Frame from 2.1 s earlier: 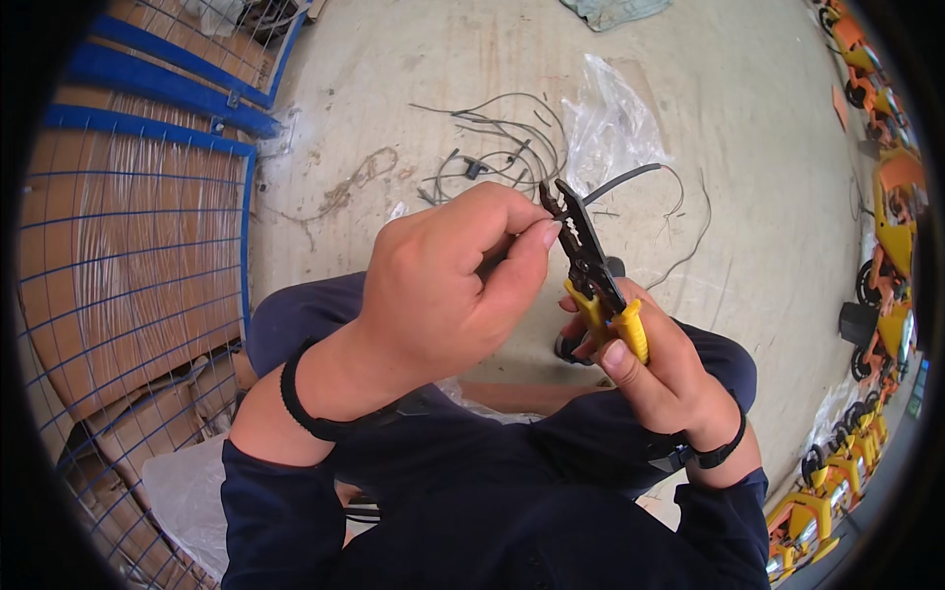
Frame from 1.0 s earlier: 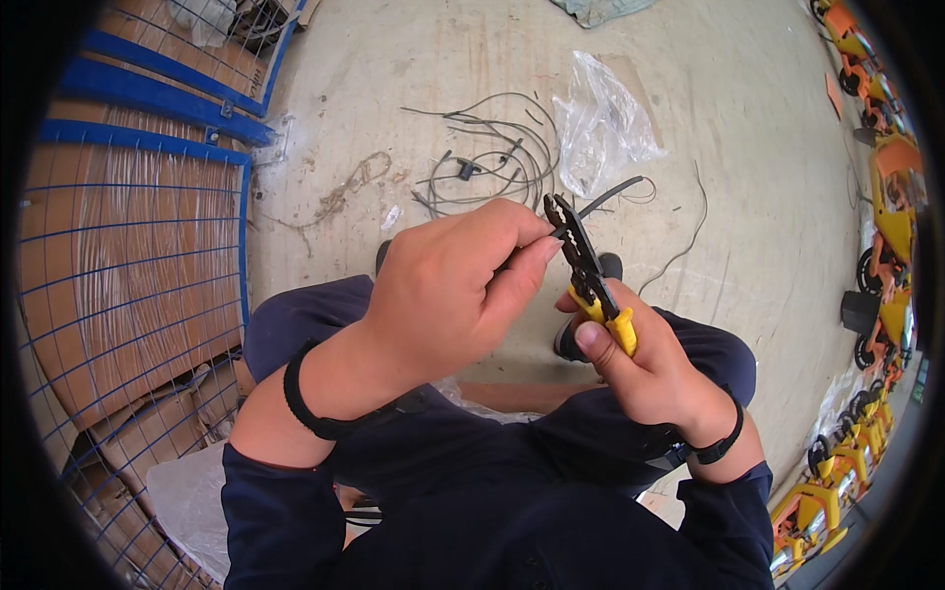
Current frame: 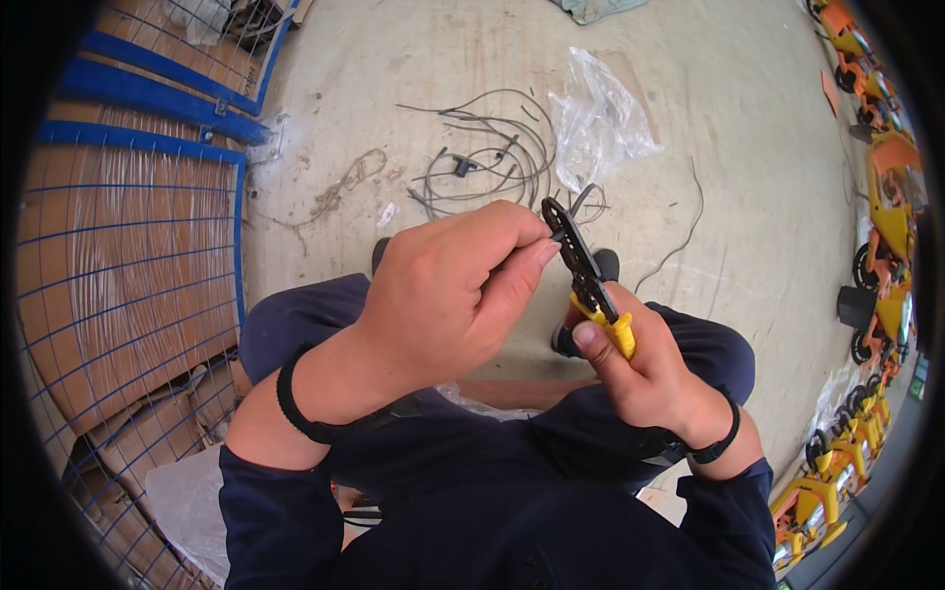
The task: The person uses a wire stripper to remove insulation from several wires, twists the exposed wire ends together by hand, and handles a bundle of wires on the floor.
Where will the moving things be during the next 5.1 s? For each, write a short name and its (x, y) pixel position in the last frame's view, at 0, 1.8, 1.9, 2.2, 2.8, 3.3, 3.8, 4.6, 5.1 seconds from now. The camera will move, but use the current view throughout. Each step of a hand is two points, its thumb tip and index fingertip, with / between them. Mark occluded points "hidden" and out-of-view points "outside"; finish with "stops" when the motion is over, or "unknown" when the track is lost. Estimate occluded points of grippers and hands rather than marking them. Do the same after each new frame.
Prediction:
yellow-handled wire stripper: (589, 283) (622, 296) (644, 295) (769, 222) (650, 285) hidden hidden (654, 295) (654, 295)
dark cable with red inner wire: (576, 206) (558, 163) (560, 162) (573, 190) (618, 201) (619, 339) (579, 404) (563, 459) (599, 515)
left hand: (540, 248)/(536, 243) (485, 203)/(483, 197) (486, 205)/(481, 189) (497, 236)/(492, 214) (572, 227)/(572, 211) (606, 339)/(598, 324) (554, 399)/(561, 401) (550, 468)/(526, 465) (579, 518)/(551, 518)
right hand: (573, 333)/(572, 315) (628, 351)/(598, 289) (673, 355)/(618, 309) (780, 222)/(751, 229) (651, 277)/(665, 279) (626, 343)/(629, 313) (591, 403)/(581, 397) (578, 465)/(575, 476) (636, 520)/(619, 537)

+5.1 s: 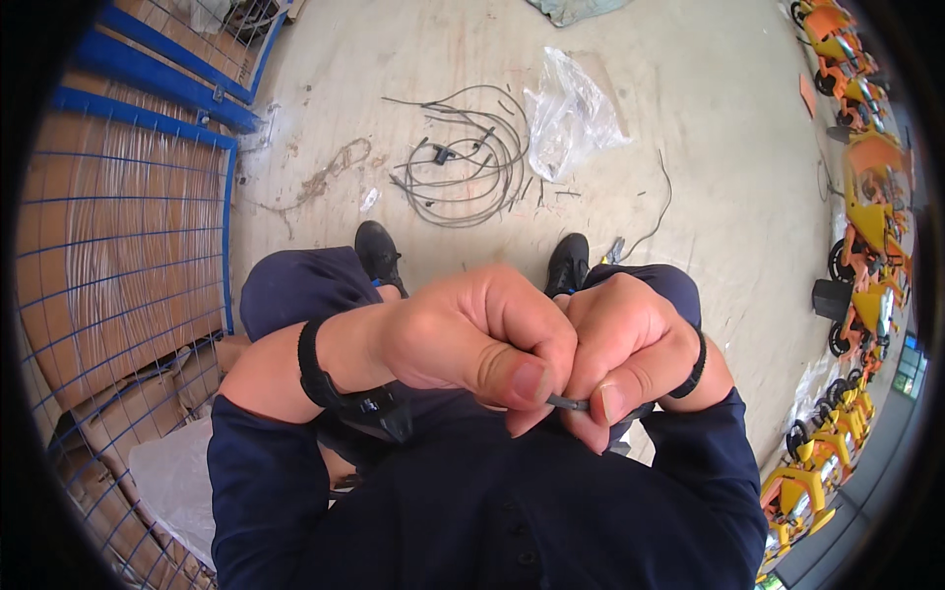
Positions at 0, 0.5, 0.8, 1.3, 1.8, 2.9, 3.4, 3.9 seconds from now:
dark cable with red inner wire: (569, 403) (554, 248) (553, 252) (544, 241) (560, 282) (338, 171) (282, 161) (534, 221)
left hand: (548, 386)/(525, 416) (543, 251)/(537, 222) (534, 248)/(528, 235) (528, 246)/(524, 235) (538, 290)/(543, 266) (276, 168)/(268, 164) (273, 167)/(273, 157) (506, 227)/(511, 211)
right hand: (605, 407)/(593, 437) (586, 244)/(561, 284) (563, 248)/(544, 268) (556, 247)/(556, 233) (579, 286)/(581, 285) (730, 236)/(720, 245) (714, 192)/(710, 181) (588, 241)/(567, 237)

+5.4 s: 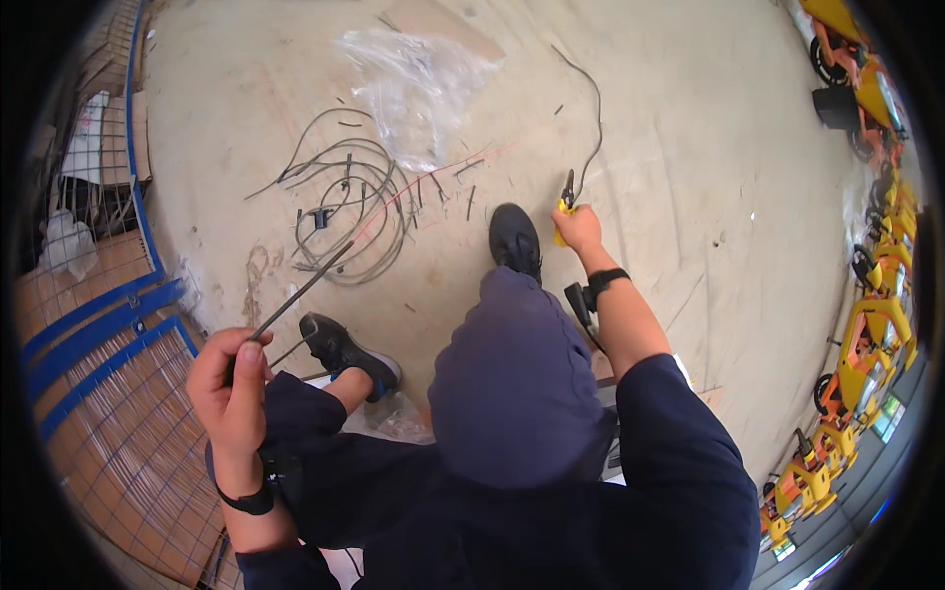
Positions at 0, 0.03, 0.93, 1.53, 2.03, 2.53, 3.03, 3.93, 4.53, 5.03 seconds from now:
yellow-handled wire stripper: (565, 204) (567, 205) (410, 312) (403, 308) (410, 308) (397, 320) (399, 324) (417, 318) (404, 319) (405, 326)
dark cable with red inner wire: (300, 292) (300, 294) (200, 424) (238, 424) (245, 421) (252, 416) (252, 422) (267, 436) stops
left hand: (247, 346)/(257, 338) (246, 345)/(257, 337) (205, 452)/(208, 430) (239, 445)/(239, 432) (245, 437)/(245, 433) (256, 437)/(251, 438) (253, 436)/(247, 431) (272, 447)/(263, 447) (264, 444)/(251, 446) (264, 446)/(255, 445)
right hand: (558, 214)/(574, 210) (560, 210)/(571, 209) (391, 497)/(315, 431) (380, 475)/(305, 409) (388, 462)/(313, 405) (389, 459)/(302, 422) (384, 461)/(302, 412) (351, 445)/(365, 422) (336, 451)/(341, 408) (348, 458)/(350, 422)

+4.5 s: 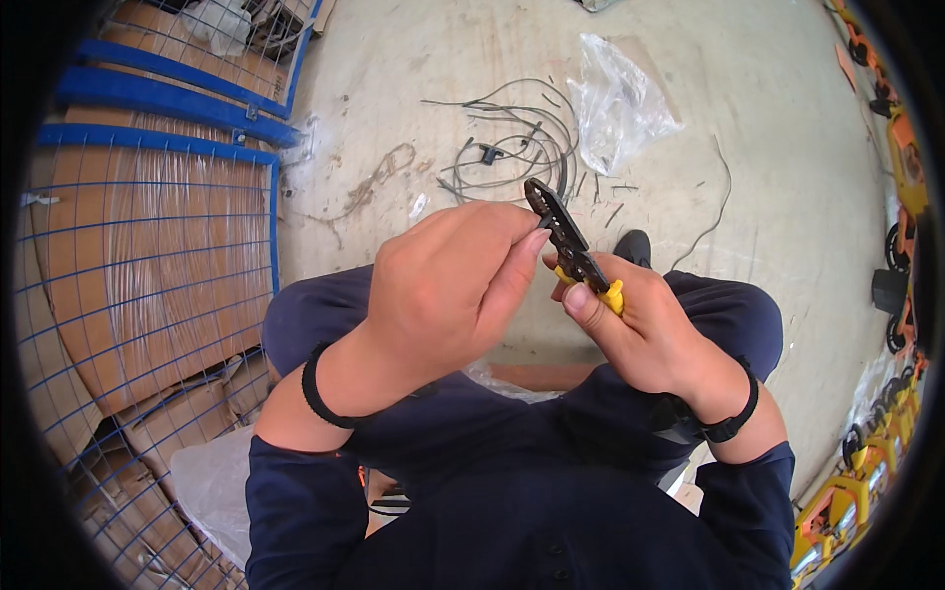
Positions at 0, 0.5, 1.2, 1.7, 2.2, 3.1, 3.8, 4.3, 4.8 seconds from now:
dark cable with red inner wire: (543, 223) (542, 227) (546, 226) (537, 220) (537, 220) (537, 221) (557, 203) (555, 204) (552, 197)
left hand: (529, 237)/(529, 225) (531, 237)/(528, 229) (534, 241)/(532, 237) (526, 235)/(519, 233) (525, 240)/(518, 240) stops

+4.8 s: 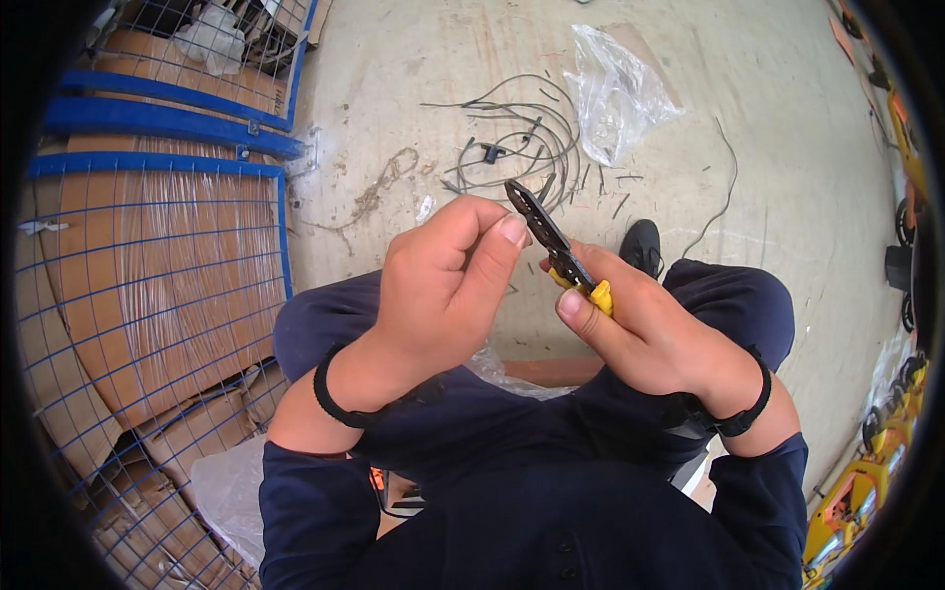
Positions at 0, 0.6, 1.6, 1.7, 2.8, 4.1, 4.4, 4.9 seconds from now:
yellow-handled wire stripper: (563, 255) (567, 255) (703, 250) (694, 258) hidden hidden hidden (678, 266)
dark cable with red inner wire: (543, 192) (555, 197) (570, 208) (579, 201) (534, 260) (574, 275) (570, 312) (462, 300)
left hand: (511, 229)/(509, 242) (527, 228)/(520, 233) (530, 222)/(534, 216) (540, 216)/(544, 211) (480, 254)/(511, 274) (545, 271)/(544, 303) (533, 323)/(531, 306) (428, 307)/(426, 300)
right hand: (564, 299)/(554, 252) (569, 309)/(568, 263) (693, 244)/(701, 262) (681, 258)/(696, 269) (562, 265)/(544, 258) (600, 283)/(597, 255) (615, 307)/(613, 294) (711, 279)/(713, 261)

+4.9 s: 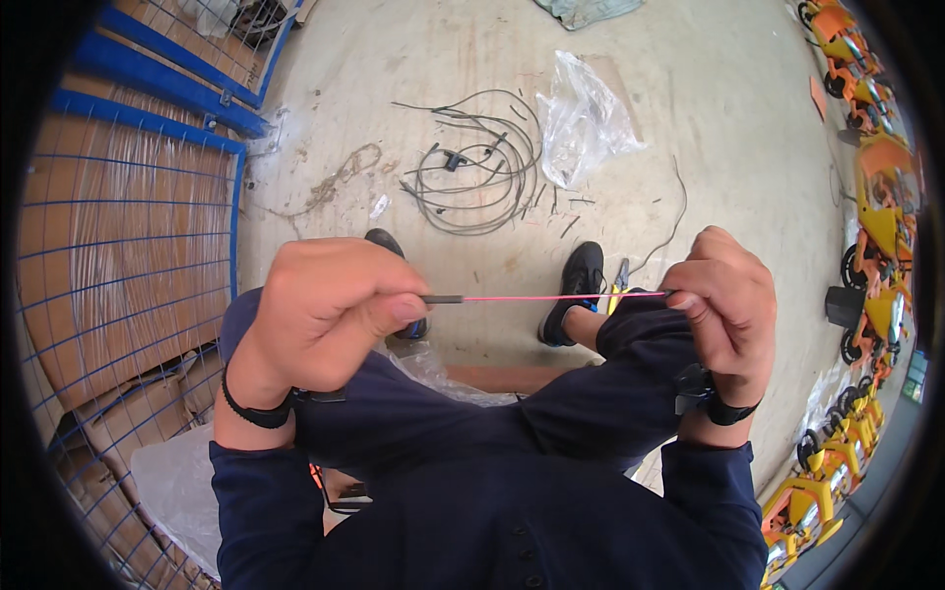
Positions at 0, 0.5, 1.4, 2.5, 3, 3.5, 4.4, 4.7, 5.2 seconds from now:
yellow-handled wire stripper: (619, 286) (619, 286) (619, 286) (613, 288) (610, 285) (741, 233) (557, 233) (567, 230) (570, 222)
dark cable with red inner wire: (447, 299) (348, 234) (262, 150) (453, 173) (486, 187) (542, 118) (504, 105) (517, 136) (531, 166)
left hand: (414, 303)/(412, 296) (320, 232)/(321, 242) (244, 156)/(261, 163) (455, 183)/(455, 182) (485, 190)/(485, 188) (524, 123)/(546, 125) (468, 133)/(486, 105) (487, 157)/(495, 123) (497, 177)/(498, 125)
right hand: (668, 300)/(672, 285) (757, 257)/(753, 262) (763, 204)/(750, 205) (597, 299)/(621, 298) (602, 298)/(621, 296) (726, 266)/(690, 249) (579, 329)/(512, 300) (589, 330)/(525, 298) (588, 318)/(535, 270)

